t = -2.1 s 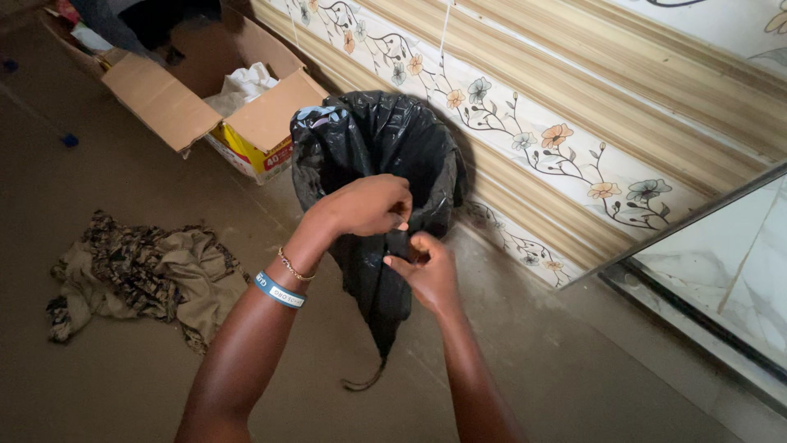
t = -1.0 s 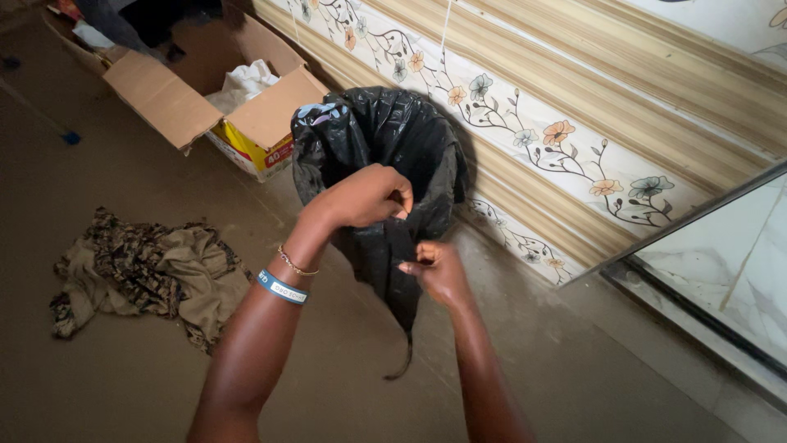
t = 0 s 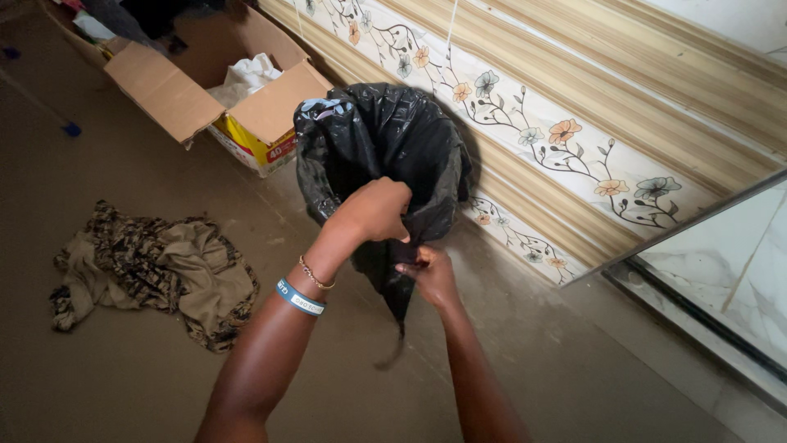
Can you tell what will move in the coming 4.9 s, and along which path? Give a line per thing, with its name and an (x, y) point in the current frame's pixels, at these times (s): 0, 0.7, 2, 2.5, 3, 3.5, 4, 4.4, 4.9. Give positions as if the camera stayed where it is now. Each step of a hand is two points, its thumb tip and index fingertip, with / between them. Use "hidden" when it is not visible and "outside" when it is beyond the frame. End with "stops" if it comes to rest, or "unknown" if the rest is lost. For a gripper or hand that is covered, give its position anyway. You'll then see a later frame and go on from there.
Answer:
waste bin lined with a black plastic bag: (382, 181) (381, 178) (375, 174) (380, 177) (381, 177) (381, 174) (379, 173) (374, 184) (365, 175)
left hand: (403, 241)/(400, 212) (411, 234)/(403, 213) (418, 222)/(411, 196) (410, 231)/(413, 204) (392, 227)/(404, 204) (401, 229)/(403, 211) (398, 226)/(396, 217) (388, 223)/(386, 202) (368, 214)/(367, 191)
right hand: (397, 270)/(410, 269) (392, 271)/(409, 270) (369, 270)/(383, 263) (387, 261)/(407, 266) (395, 257)/(407, 261) (402, 262)/(412, 267) (410, 254)/(414, 262) (447, 234)/(436, 238) (388, 277)/(380, 266)

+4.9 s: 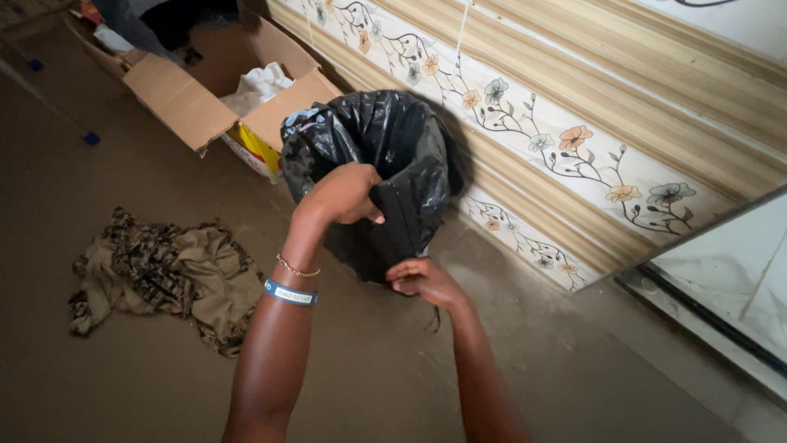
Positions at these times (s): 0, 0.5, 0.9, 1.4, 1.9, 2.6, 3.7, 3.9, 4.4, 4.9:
waste bin lined with a black plastic bag: (373, 185) (369, 189) (371, 190) (374, 188) (373, 189) (371, 190) (367, 188) (363, 187) (358, 185) (357, 184)
left hand: (376, 224)/(375, 201) (366, 213)/(370, 188) (392, 173)/(391, 151) (395, 169)/(398, 159) (398, 165)/(390, 161) (399, 166)/(389, 165) (397, 159)/(384, 162) (397, 162)/(383, 163) (389, 156)/(377, 156) (386, 153)/(372, 157)
right hand: (395, 286)/(387, 275) (406, 242)/(411, 231) (399, 238)/(406, 235) (402, 237)/(410, 238) (401, 240)/(412, 240) (435, 228)/(435, 231) (403, 240)/(410, 245) (408, 243)/(415, 245) (381, 201)/(406, 154) (444, 201)/(440, 195)

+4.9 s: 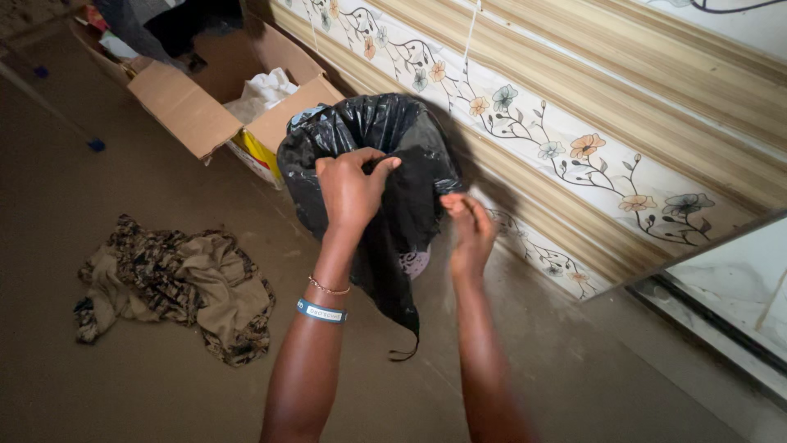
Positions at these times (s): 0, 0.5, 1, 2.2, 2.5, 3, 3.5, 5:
waste bin lined with a black plastic bag: (368, 191) (367, 191) (374, 194) (387, 187) stops
left hand: (398, 160)/(383, 163) (391, 160)/(375, 158) (405, 166)/(390, 166) (427, 232)/(402, 199) (424, 253)/(414, 220) (424, 278)/(433, 253) (417, 228)/(405, 198) (412, 188)/(379, 155)
right hand: (456, 208)/(452, 201) (406, 240)/(401, 240) (395, 244)/(381, 241) (405, 159)/(400, 154) (406, 164)/(402, 155) (400, 176)/(413, 160) (403, 207)/(407, 157) (406, 171)/(409, 169)

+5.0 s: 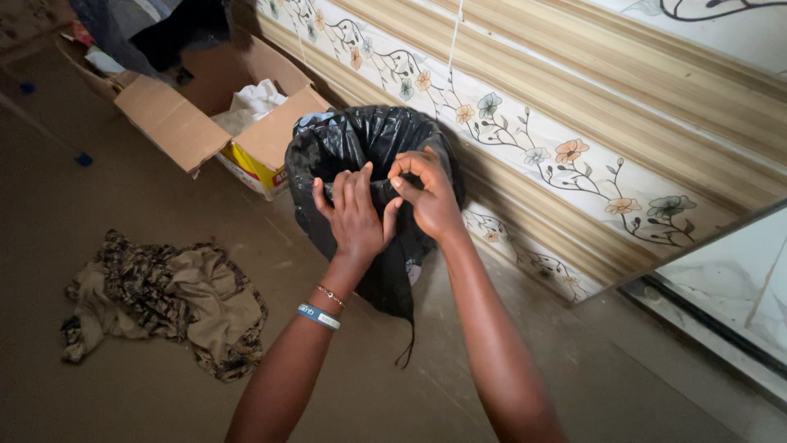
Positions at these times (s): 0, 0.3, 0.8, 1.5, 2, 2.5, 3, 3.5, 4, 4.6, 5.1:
left hand: (400, 196)/(367, 165) (401, 197)/(369, 164) (403, 199)/(372, 169) (402, 198)/(376, 173) (402, 197)/(375, 174) (403, 200)/(380, 171) (407, 205)/(385, 174) (403, 219)/(378, 182) (410, 237)/(388, 203) (410, 239)/(390, 205) (411, 242)/(394, 210)
right hand: (393, 180)/(396, 178) (400, 179)/(400, 177) (398, 182)/(404, 177) (407, 184)/(411, 177) (402, 178)/(398, 178) (402, 192)/(399, 185) (398, 186)/(401, 187) (400, 182)/(399, 177) (409, 179)/(409, 179) (409, 196)/(413, 183) (410, 193)/(415, 186)

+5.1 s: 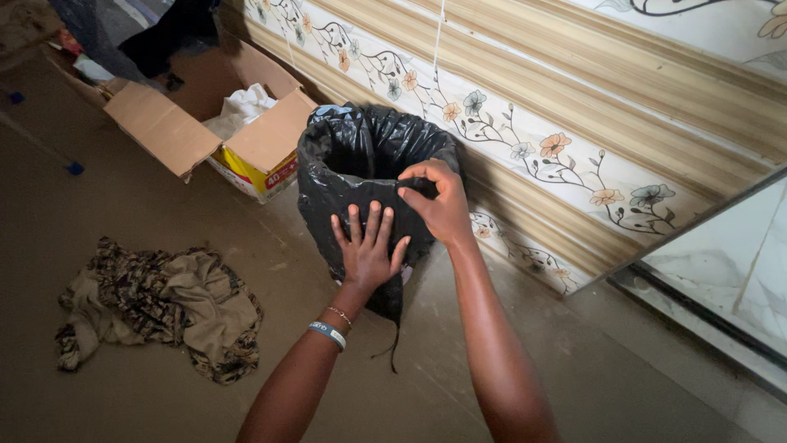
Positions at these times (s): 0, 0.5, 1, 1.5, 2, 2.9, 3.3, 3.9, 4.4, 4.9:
waste bin lined with a black plastic bag: (378, 192) (378, 191) (379, 191) (379, 191) (367, 194) (367, 188) (366, 187) (355, 179) stops
left hand: (405, 237)/(387, 207) (404, 244)/(394, 215) (406, 252)/(408, 227) (406, 268)/(413, 242) (378, 180)/(365, 148) (388, 185)/(380, 160) (405, 253)/(401, 224) (424, 301)/(425, 289) (517, 420)/(524, 403) (514, 435)/(529, 418)
right hand: (401, 189)/(406, 181) (387, 193)/(404, 183) (395, 180)/(398, 180) (403, 159)/(400, 177) (408, 157)/(386, 160) (398, 188)/(402, 164) (410, 181)/(401, 163) (395, 215)/(394, 191) (441, 214)/(443, 190) (380, 240)/(370, 208)

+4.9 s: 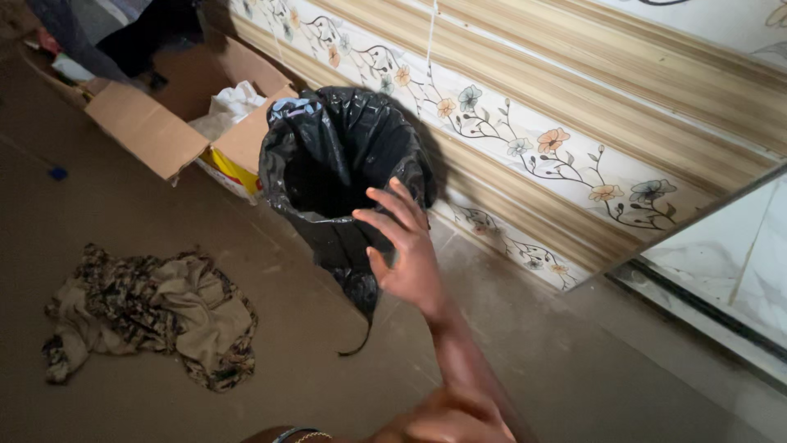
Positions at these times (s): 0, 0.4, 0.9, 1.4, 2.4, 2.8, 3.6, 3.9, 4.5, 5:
waste bin lined with a black plastic bag: (346, 181) (346, 181) (346, 184) (355, 195) stops
left hand: outside/(529, 439) outside/(525, 439) (331, 186)/(316, 181) (348, 199)/(337, 205) (391, 232)/(388, 224) (385, 238)/(382, 228) (396, 233)/(384, 219) (397, 231)/(391, 212) (403, 200)/(407, 190) (397, 207)/(399, 196)
right hand: (373, 247)/(361, 214) (378, 250)/(361, 217) (377, 221)/(373, 205) (393, 240)/(390, 222) (395, 281)/(392, 275) (388, 286)/(386, 277) (384, 270)/(387, 266) (385, 273)/(386, 270) (416, 251)/(421, 250) (394, 244)/(405, 235)

